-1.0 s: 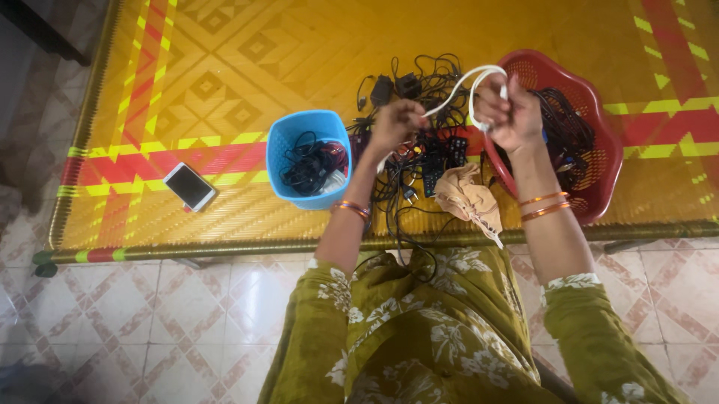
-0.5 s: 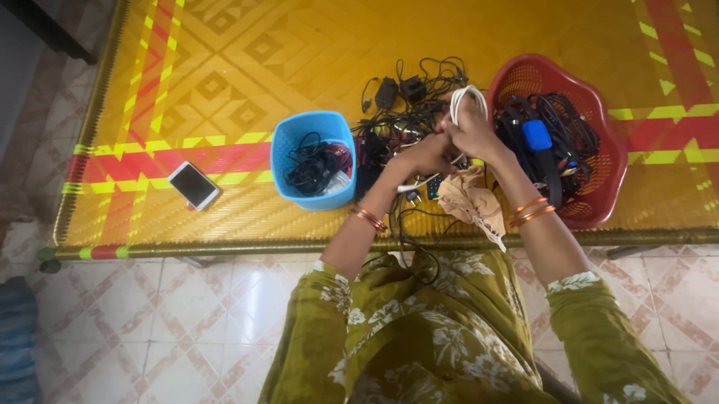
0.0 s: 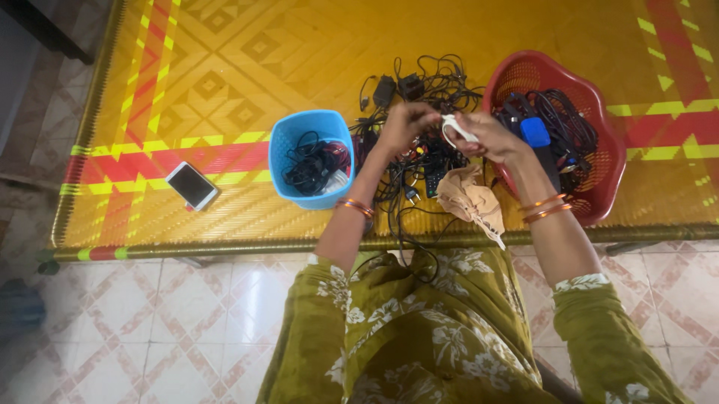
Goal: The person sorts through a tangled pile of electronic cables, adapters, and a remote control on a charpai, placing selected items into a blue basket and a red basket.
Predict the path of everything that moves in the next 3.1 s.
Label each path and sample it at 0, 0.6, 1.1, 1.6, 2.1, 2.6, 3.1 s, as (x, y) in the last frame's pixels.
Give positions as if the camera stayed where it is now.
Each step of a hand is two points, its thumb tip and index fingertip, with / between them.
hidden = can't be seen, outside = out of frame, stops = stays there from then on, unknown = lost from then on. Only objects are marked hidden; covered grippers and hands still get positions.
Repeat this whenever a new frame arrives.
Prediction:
white cable: (456, 129) (458, 119) (450, 103) (452, 108) (405, 106) (340, 121) (322, 139)
left hand: (435, 119)/(436, 117) (439, 112)/(452, 112) (439, 108)/(441, 104) (438, 106)/(447, 104) (392, 98)/(392, 91) (323, 116)/(316, 110) (314, 139)/(313, 135)
right hand: (458, 114)/(455, 140) (485, 96)/(476, 122) (460, 102)/(452, 107) (460, 106)/(456, 100) (415, 111)/(414, 96) (348, 127)/(347, 120) (329, 156)/(333, 129)

